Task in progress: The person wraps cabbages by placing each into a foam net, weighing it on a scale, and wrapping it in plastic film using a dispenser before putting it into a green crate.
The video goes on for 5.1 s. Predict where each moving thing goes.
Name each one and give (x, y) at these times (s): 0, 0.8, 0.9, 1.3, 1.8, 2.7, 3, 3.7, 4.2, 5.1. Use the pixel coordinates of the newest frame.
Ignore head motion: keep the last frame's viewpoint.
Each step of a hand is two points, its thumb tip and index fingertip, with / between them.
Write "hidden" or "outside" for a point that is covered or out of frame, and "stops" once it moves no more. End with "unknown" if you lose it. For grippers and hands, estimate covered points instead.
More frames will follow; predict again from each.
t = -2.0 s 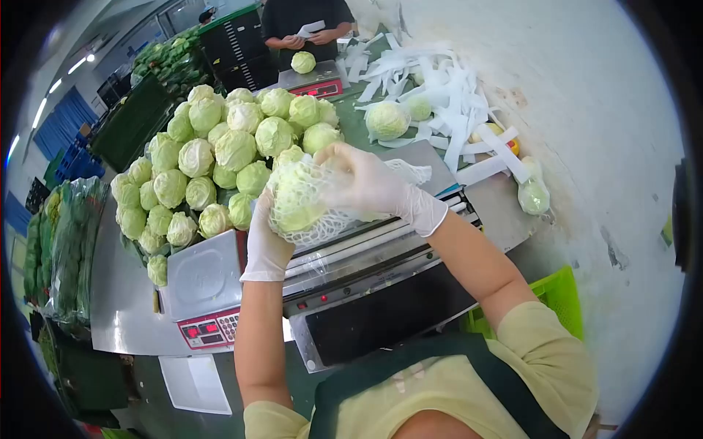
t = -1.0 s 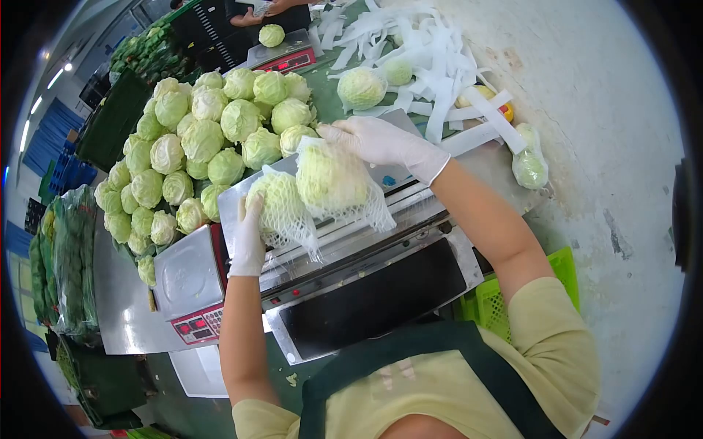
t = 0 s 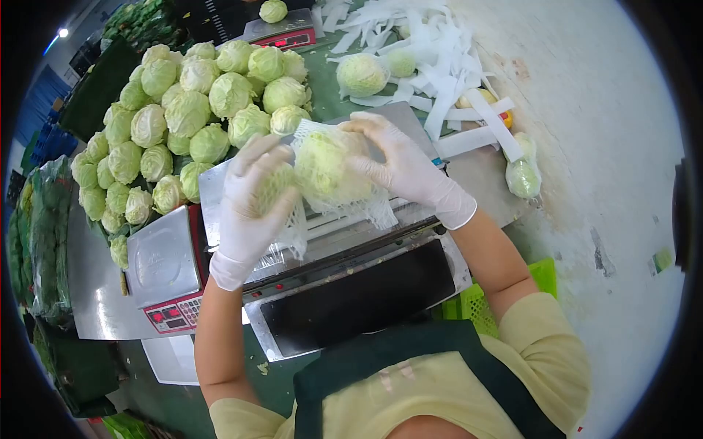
large cabbage in foam net: (332, 168) (339, 159) (339, 159) (332, 156) (337, 155) (342, 150) (345, 153) (359, 150) stops
left hand: (289, 194)/(290, 156) (321, 161)/(323, 158) (320, 156)/(321, 155) (302, 140)/(303, 142) (298, 135)/(300, 136) (315, 115)/(320, 122) (316, 126)/(324, 122) (354, 176)/(354, 139) (340, 161)/(357, 133) (316, 159)/(351, 130)
right hand: (349, 164)/(353, 129) (356, 168)/(366, 158) (357, 158)/(364, 148) (351, 172)/(351, 151) (423, 145)/(421, 133) (363, 151)/(371, 141) (413, 166)/(417, 160) (367, 164)/(379, 146) (370, 170)/(379, 131) (372, 164)/(367, 137)

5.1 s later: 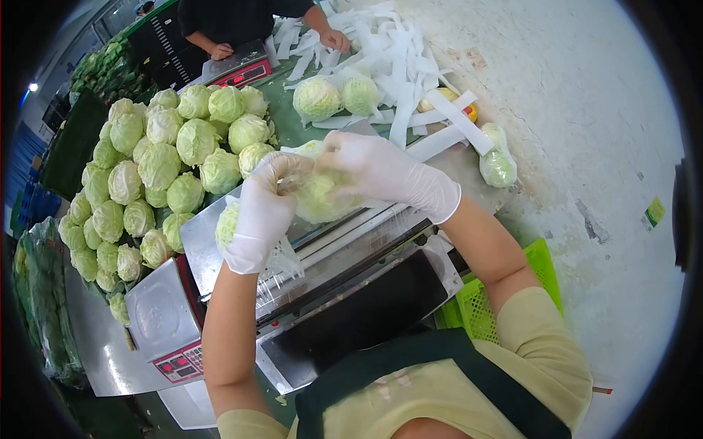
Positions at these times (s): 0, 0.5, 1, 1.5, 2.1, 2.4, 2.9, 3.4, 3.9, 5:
large cabbage in foam net: (324, 184) (327, 183) (328, 181) (322, 178) (325, 181) (324, 183) (319, 181) (319, 182) (325, 170) (305, 228)
left hand: (281, 200)/(309, 166) (294, 186)/(316, 162) (297, 185)/(308, 155) (309, 197)/(292, 158) (313, 197)/(303, 155) (306, 199)/(300, 157) (298, 204)/(290, 162) (301, 207)/(292, 166) (348, 235)/(369, 217) (330, 309)/(228, 194)
right hand: (335, 196)/(325, 170) (333, 172)/(329, 161) (363, 127)/(354, 123) (466, 142)/(463, 134) (335, 178)/(327, 163) (335, 161)/(330, 154) (465, 145)/(462, 135) (363, 155)/(358, 154) (361, 171)/(354, 145) (349, 249)/(349, 165)

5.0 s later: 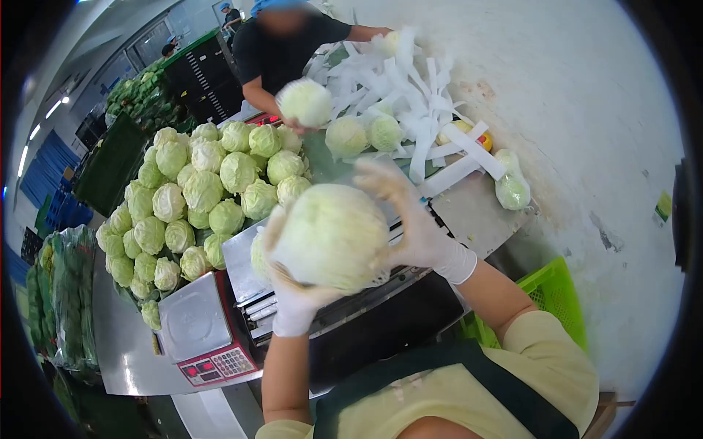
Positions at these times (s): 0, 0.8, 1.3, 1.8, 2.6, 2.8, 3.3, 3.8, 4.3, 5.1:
small cabbage in foam net: (264, 254) (264, 254) (296, 243) (299, 245) (289, 248) (295, 250) (300, 244) (300, 244) (300, 244) (310, 253)
large cabbage in foam net: (333, 238) (346, 202) (345, 216) (356, 212) (356, 212) (356, 212) (356, 212) (356, 212) (356, 212) (349, 217)
clear plastic film sheet: hidden hidden hidden hidden hidden (339, 301) (350, 277) (363, 299) (310, 175) (328, 230)
left hand: (347, 290)/(275, 205) (259, 220)/(238, 198) (286, 235)/(278, 221) (296, 293)/(305, 279) (282, 270)/(270, 266) (287, 294)/(284, 282) (280, 310)/(262, 311) (293, 358)/(285, 334) (228, 188)/(232, 182) (299, 261)/(288, 229)
right hand: (365, 250)/(362, 184) (341, 178)/(338, 176) (335, 217)/(350, 180) (319, 249)/(305, 226) (303, 250)/(285, 245) (305, 246)/(288, 244) (413, 226)/(423, 219) (444, 268)/(442, 267) (376, 119)/(372, 112) (363, 201)/(358, 187)

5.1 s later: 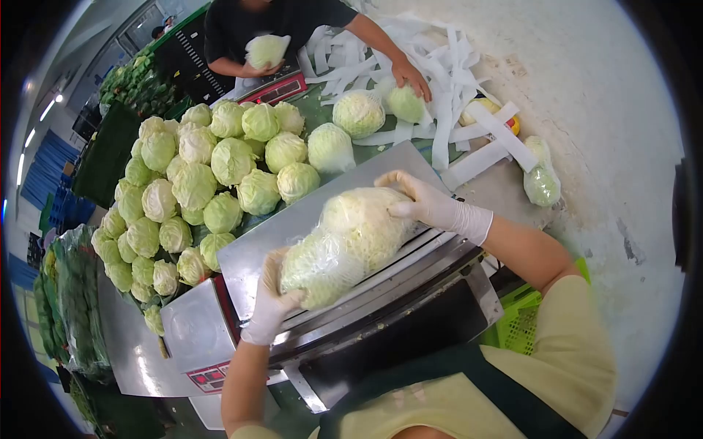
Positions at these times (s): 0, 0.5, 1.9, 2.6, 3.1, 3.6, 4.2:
small cabbage in foam net: (319, 269) (305, 255) (299, 259) (371, 381) (377, 398) (383, 396) outside
large cabbage in foam net: (366, 227) (363, 219) (355, 222) (427, 348) (440, 369) (440, 368) (458, 424)
clear plastic film sheet: (341, 248) (334, 236) (327, 241) (400, 360) (407, 379) (411, 381) (423, 428)
left hand: (307, 292)/(290, 244) (312, 292)/(282, 243) (319, 286)/(272, 236) (345, 375)/(359, 381) (331, 413)/(342, 426) (348, 385)/(347, 390) (424, 423)/(424, 420)
right hand: (385, 212)/(376, 186) (389, 243)/(377, 187) (377, 241)/(358, 184) (454, 337)/(451, 334) (487, 344)/(492, 355) (454, 328)/(462, 328) (429, 398)/(422, 407)

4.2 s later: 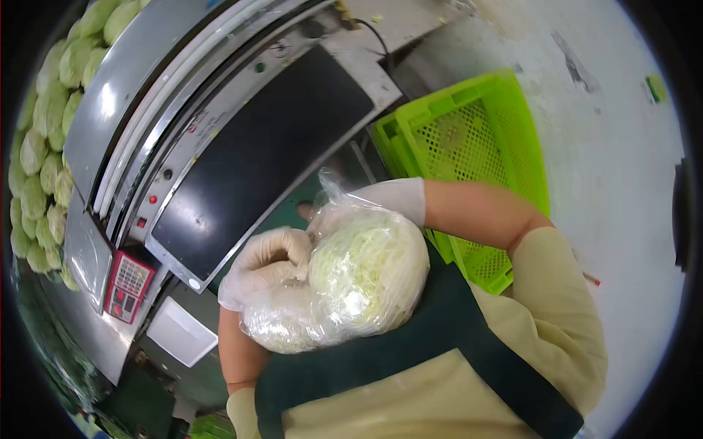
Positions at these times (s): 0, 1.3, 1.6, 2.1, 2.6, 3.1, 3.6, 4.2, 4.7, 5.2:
small cabbage in foam net: (280, 314) (505, 128) (488, 112) stops
large cabbage in foam net: (368, 270) (493, 151) (466, 125) hidden hidden hidden hidden hidden hidden hidden
pale green netted cabbage: outside outside outside outside outside (125, 34) (133, 41) (133, 51) stops
clear plastic film sheet: (333, 285) (496, 140) (473, 121) (482, 128) stops
left hand: (294, 273)/(300, 268) (384, 115)/(385, 84) (175, 220)/(160, 184) (73, 65)/(75, 52) outside (98, 63)/(88, 21) unknown
right hand: (297, 226)/(297, 246) (511, 133)/(489, 129) (482, 110)/(490, 120) outside outside (112, 24)/outside (112, 17)/outside outside outside unknown

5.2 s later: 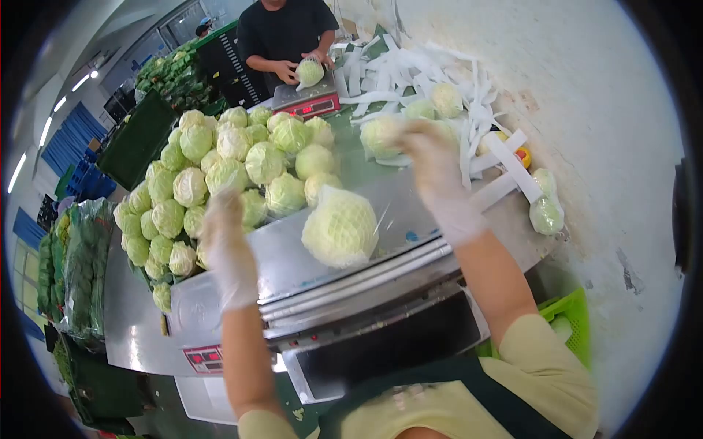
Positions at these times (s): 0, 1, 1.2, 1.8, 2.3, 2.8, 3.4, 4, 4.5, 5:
pale green netted cabbage: (341, 228) (384, 357) (390, 368) (420, 394) (427, 431) (485, 434) (554, 389) (565, 358) hidden hidden
cream-green netted cabbage: (382, 136) (382, 136) (382, 136) (382, 136) (382, 136) (382, 136) (382, 136) (382, 136) (383, 138) (365, 125)
clear plastic film sheet: (327, 192) (383, 339) (388, 353) (413, 387) (423, 429) (483, 434) (555, 389) (565, 358) hidden hidden
left hand: (230, 200)/(231, 191) (367, 367)/(354, 344) (359, 374)/(367, 382) (360, 391)/(368, 396) (435, 391)/(440, 376) (512, 392)/(515, 408) (558, 377)/(553, 370) (366, 368)/(372, 344) (356, 138)/(355, 139) (347, 116)/(345, 121)
right hand: (405, 134)/(393, 129) (408, 349)/(415, 330) (438, 368)/(438, 356) (464, 360)/(458, 367) (424, 406)/(415, 402) (504, 398)/(500, 384) (578, 388)/(568, 379) (578, 318)/(583, 318) (399, 125)/(402, 126) (394, 117)/(389, 106)

